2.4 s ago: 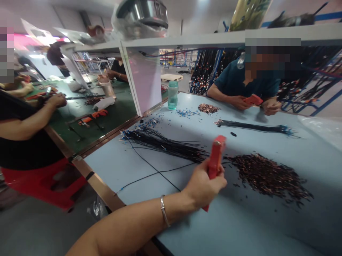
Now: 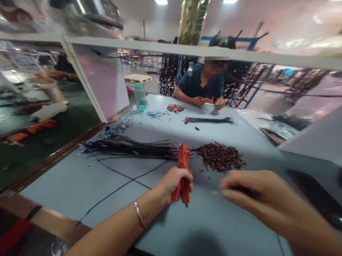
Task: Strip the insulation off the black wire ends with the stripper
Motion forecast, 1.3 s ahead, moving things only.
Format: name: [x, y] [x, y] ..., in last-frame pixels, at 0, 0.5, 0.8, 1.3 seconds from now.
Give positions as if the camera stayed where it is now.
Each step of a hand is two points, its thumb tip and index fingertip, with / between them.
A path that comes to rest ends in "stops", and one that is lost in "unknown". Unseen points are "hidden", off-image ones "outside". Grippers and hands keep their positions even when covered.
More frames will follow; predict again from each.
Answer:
red and orange wire stripper: [183, 171] [188, 173] [192, 175] [193, 176]
thin black wire: [248, 193] [224, 195] [225, 199] [222, 201]
left hand: [192, 179]/[193, 175] [198, 185]/[196, 176] [204, 190]/[199, 180] [211, 190]/[201, 180]
right hand: [214, 189]/[218, 198] [213, 188]/[212, 198] [214, 190]/[213, 201] [212, 192]/[213, 204]

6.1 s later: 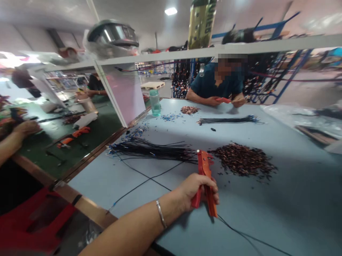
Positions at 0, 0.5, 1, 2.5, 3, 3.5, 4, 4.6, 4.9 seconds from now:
red and orange wire stripper: [205, 176] [204, 172] [201, 169] [208, 172] [204, 167] [212, 174] [218, 178] [220, 184] [218, 183]
thin black wire: [240, 233] [272, 210] [233, 204] [248, 190] [254, 196] [304, 213] [319, 210] [329, 213] [326, 211]
left hand: [213, 186]/[214, 182] [213, 182]/[214, 176] [209, 176]/[212, 172] [215, 182]/[223, 176] [212, 178]/[217, 173] [219, 188]/[228, 178] [224, 202]/[231, 176] [215, 208]/[236, 191] [212, 206]/[234, 190]

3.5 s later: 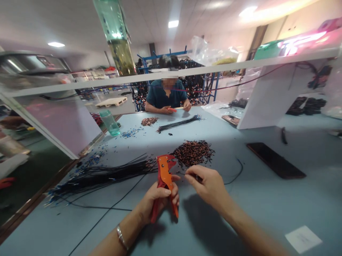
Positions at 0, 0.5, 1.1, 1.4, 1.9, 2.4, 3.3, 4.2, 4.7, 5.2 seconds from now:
red and orange wire stripper: [165, 181] [169, 183] [171, 188] [171, 188] [171, 190] [171, 191] [171, 192] [172, 192] [172, 192] [162, 183]
thin black wire: [225, 184] [227, 179] [229, 179] [229, 178] [229, 178] [230, 177] [231, 175] [230, 175] [226, 172] [226, 172]
left hand: [170, 192]/[179, 180] [173, 203]/[181, 177] [168, 213]/[184, 188] [167, 212]/[184, 188] [167, 213]/[185, 186] [175, 208]/[186, 193] [182, 203]/[177, 207] [183, 204]/[177, 208] [183, 202]/[177, 209] [174, 188]/[170, 193]
right hand: [187, 176]/[186, 180] [191, 171]/[189, 175] [193, 169]/[191, 175] [193, 170]/[189, 173] [193, 171]/[188, 175] [193, 172]/[189, 176] [194, 172]/[190, 177] [194, 172]/[193, 179] [194, 174]/[192, 181] [195, 170]/[192, 174]

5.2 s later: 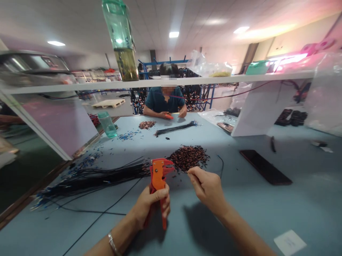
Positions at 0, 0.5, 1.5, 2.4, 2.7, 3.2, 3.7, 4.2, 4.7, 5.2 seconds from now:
red and orange wire stripper: [158, 186] [156, 183] [177, 201] [178, 201] [179, 201] [178, 200] [176, 195] [164, 191] [165, 194] [167, 195]
thin black wire: [221, 177] [216, 185] [211, 186] [210, 186] [210, 187] [210, 188] [210, 188] [214, 183] [216, 179] [219, 179]
left hand: [170, 191]/[166, 197] [169, 192]/[170, 190] [171, 199]/[173, 193] [170, 200]/[172, 194] [169, 200]/[173, 196] [173, 198]/[172, 200] [175, 199]/[168, 202] [175, 205]/[175, 206] [171, 203]/[176, 203] [173, 207]/[177, 205]
right hand: [192, 174]/[188, 178] [186, 178]/[182, 180] [181, 195]/[182, 197] [179, 198]/[183, 201] [178, 198]/[182, 200] [179, 200]/[180, 202] [182, 200]/[183, 202] [183, 182]/[181, 183] [186, 178]/[183, 182] [188, 176]/[185, 181]

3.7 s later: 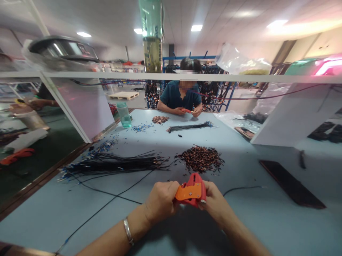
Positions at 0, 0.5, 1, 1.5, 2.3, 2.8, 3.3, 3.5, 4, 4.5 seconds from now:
red and orange wire stripper: [187, 193] [177, 186] [177, 189] [179, 190] [180, 191] stops
thin black wire: [227, 193] [231, 188] [235, 184] [237, 185] [238, 186] [240, 183] stops
left hand: [186, 196]/[178, 198] [189, 202]/[186, 203] [183, 200]/[188, 200] [185, 203]/[189, 203] [186, 207]/[189, 206] [185, 212]/[187, 211] [188, 212]/[184, 210] [189, 210]/[182, 209] [191, 208]/[182, 209] [193, 204]/[183, 210]
right hand: [194, 198]/[195, 200] [197, 180]/[194, 181] [200, 178]/[197, 180] [202, 176]/[198, 180] stops

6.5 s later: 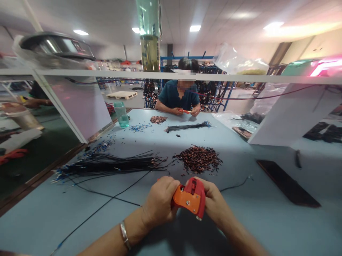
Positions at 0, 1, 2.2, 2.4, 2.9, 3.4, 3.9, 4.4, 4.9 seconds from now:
red and orange wire stripper: [185, 199] [185, 199] [184, 196] [184, 195] [166, 176] [177, 192] stops
thin black wire: [222, 190] [221, 190] [221, 190] [221, 190] [226, 183] [231, 178] [234, 178] [235, 182] [236, 181]
left hand: [181, 198]/[182, 193] [181, 197]/[181, 193] [179, 195]/[177, 200] [180, 196]/[176, 201] [180, 188]/[175, 189] [183, 209]/[184, 208] [184, 215]/[184, 211] [185, 215]/[182, 213] [186, 214]/[179, 212]
right hand: [187, 191]/[191, 197] [191, 198]/[192, 205] [189, 198]/[188, 201] [190, 199]/[190, 203] [194, 181]/[191, 184] [200, 176]/[197, 179] stops

